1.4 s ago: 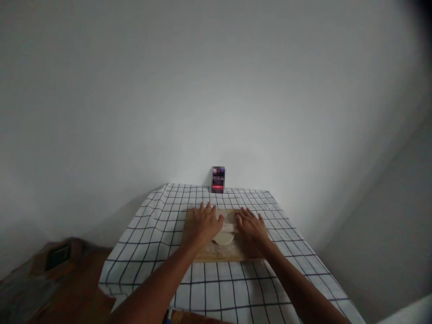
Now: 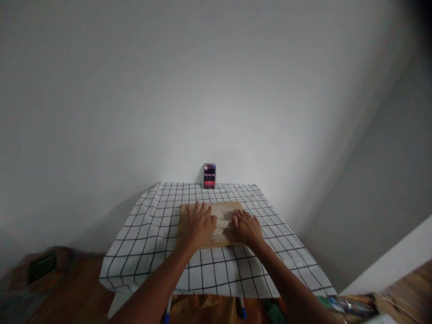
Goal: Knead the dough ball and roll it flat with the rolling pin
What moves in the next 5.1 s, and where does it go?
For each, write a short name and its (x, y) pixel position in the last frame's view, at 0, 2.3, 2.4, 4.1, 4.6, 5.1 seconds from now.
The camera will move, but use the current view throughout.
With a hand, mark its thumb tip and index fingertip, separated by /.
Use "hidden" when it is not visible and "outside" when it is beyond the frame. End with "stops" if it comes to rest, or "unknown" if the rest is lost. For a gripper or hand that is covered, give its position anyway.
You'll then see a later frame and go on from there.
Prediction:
wooden rolling pin: (223, 225) (215, 211) (216, 213) (214, 209) (215, 209) (216, 213)
left hand: (213, 213)/(212, 205) (206, 199)/(206, 200) (205, 203)/(206, 203) (209, 193)/(204, 199) (208, 194)/(204, 198) (210, 207)/(207, 208)
right hand: (235, 217)/(233, 216) (226, 201)/(226, 205) (226, 204)/(226, 206) unknown

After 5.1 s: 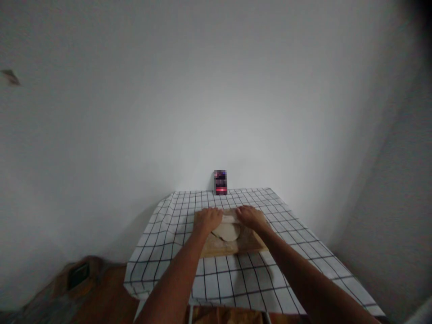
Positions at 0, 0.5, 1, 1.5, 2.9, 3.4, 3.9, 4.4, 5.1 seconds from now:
wooden rolling pin: (229, 220) (231, 223) (230, 217) (230, 218) (228, 217) (233, 225) (231, 217) (230, 217) (232, 235)
left hand: (222, 213)/(220, 215) (222, 219)/(221, 216) (223, 204)/(220, 209) (221, 211)/(220, 213) (221, 204)/(218, 210) (226, 222)/(221, 223) unknown
right hand: (239, 210)/(239, 214) (241, 219)/(242, 225) (237, 205)/(239, 211) (238, 212)/(239, 215) (238, 205)/(238, 209) (243, 220)/(245, 226) (240, 209)/(241, 213) (239, 207)/(238, 210) (240, 234)/(239, 232)

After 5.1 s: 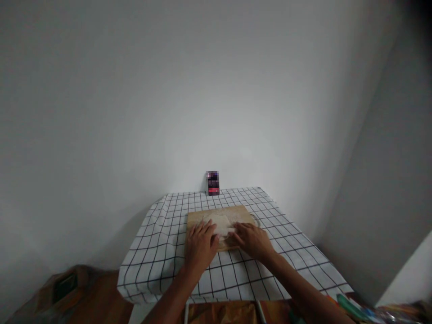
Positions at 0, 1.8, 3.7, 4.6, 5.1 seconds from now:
wooden rolling pin: (223, 233) (225, 223) (224, 222) (243, 205) (244, 206)
flat piece of pale dough: (218, 225) (218, 225) (218, 225) (220, 226) (230, 233)
left hand: (217, 235)/(218, 226) (214, 218)/(216, 213) (217, 216)/(215, 211) (221, 238)/(215, 218) (233, 243)/(230, 232)

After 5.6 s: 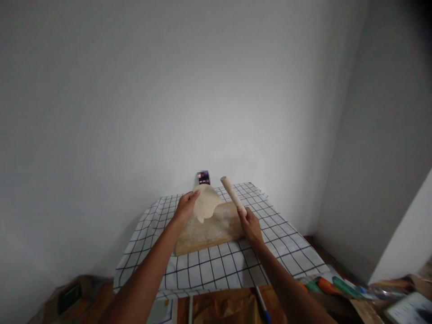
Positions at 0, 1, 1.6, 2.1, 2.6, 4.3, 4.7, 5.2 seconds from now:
wooden rolling pin: (235, 198) (239, 196) (239, 196) (240, 197) hidden hidden (233, 198) (211, 226)
flat piece of pale dough: (206, 202) (215, 225) (214, 226) (216, 225) (214, 224) (211, 222) stops
left hand: (200, 193)/(201, 199) (222, 222)/(221, 212) (220, 226)/(224, 217) (224, 223)/(226, 216) (224, 216)/(213, 209) (224, 211)/(216, 213) (194, 190)/(194, 196) (200, 214)/(202, 212)

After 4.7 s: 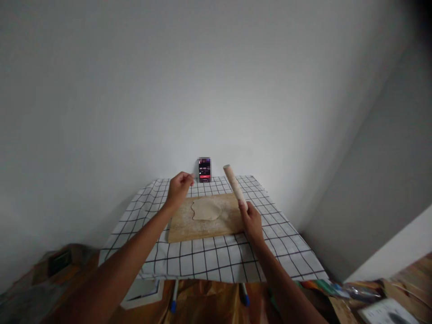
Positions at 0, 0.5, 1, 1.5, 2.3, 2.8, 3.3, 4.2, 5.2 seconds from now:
wooden rolling pin: (237, 190) (209, 215) (212, 214) (212, 219) (212, 215) (212, 216) (210, 209) (212, 212) (210, 206)
left hand: (196, 176)/(194, 183) (198, 202)/(200, 200) (199, 203)/(202, 198) (198, 210)/(203, 201) (200, 205)/(202, 195) (199, 206)/(201, 197) (199, 197)/(199, 198) (201, 204)/(202, 200) (200, 192)/(199, 197)
right hand: (241, 202)/(241, 213) (219, 209)/(229, 218) (226, 204)/(225, 207) (226, 212)/(224, 217) (225, 204)/(224, 208) (223, 205)/(223, 209) unknown

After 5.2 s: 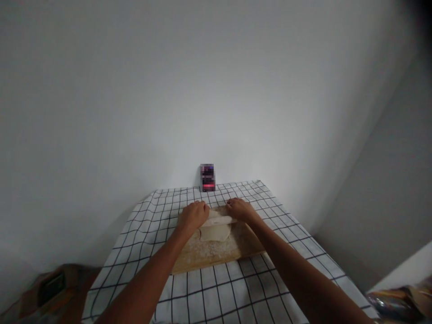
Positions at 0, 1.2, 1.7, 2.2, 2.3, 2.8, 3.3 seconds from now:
wooden rolling pin: (217, 221) (221, 219) (216, 213) (219, 216) (219, 216) (221, 223) (222, 231)
left hand: (205, 205)/(204, 209) (212, 209)/(212, 211) (210, 198)/(209, 198) (210, 204)/(209, 208) (210, 204)/(208, 208) (210, 217)/(210, 211) (211, 225)/(211, 214)

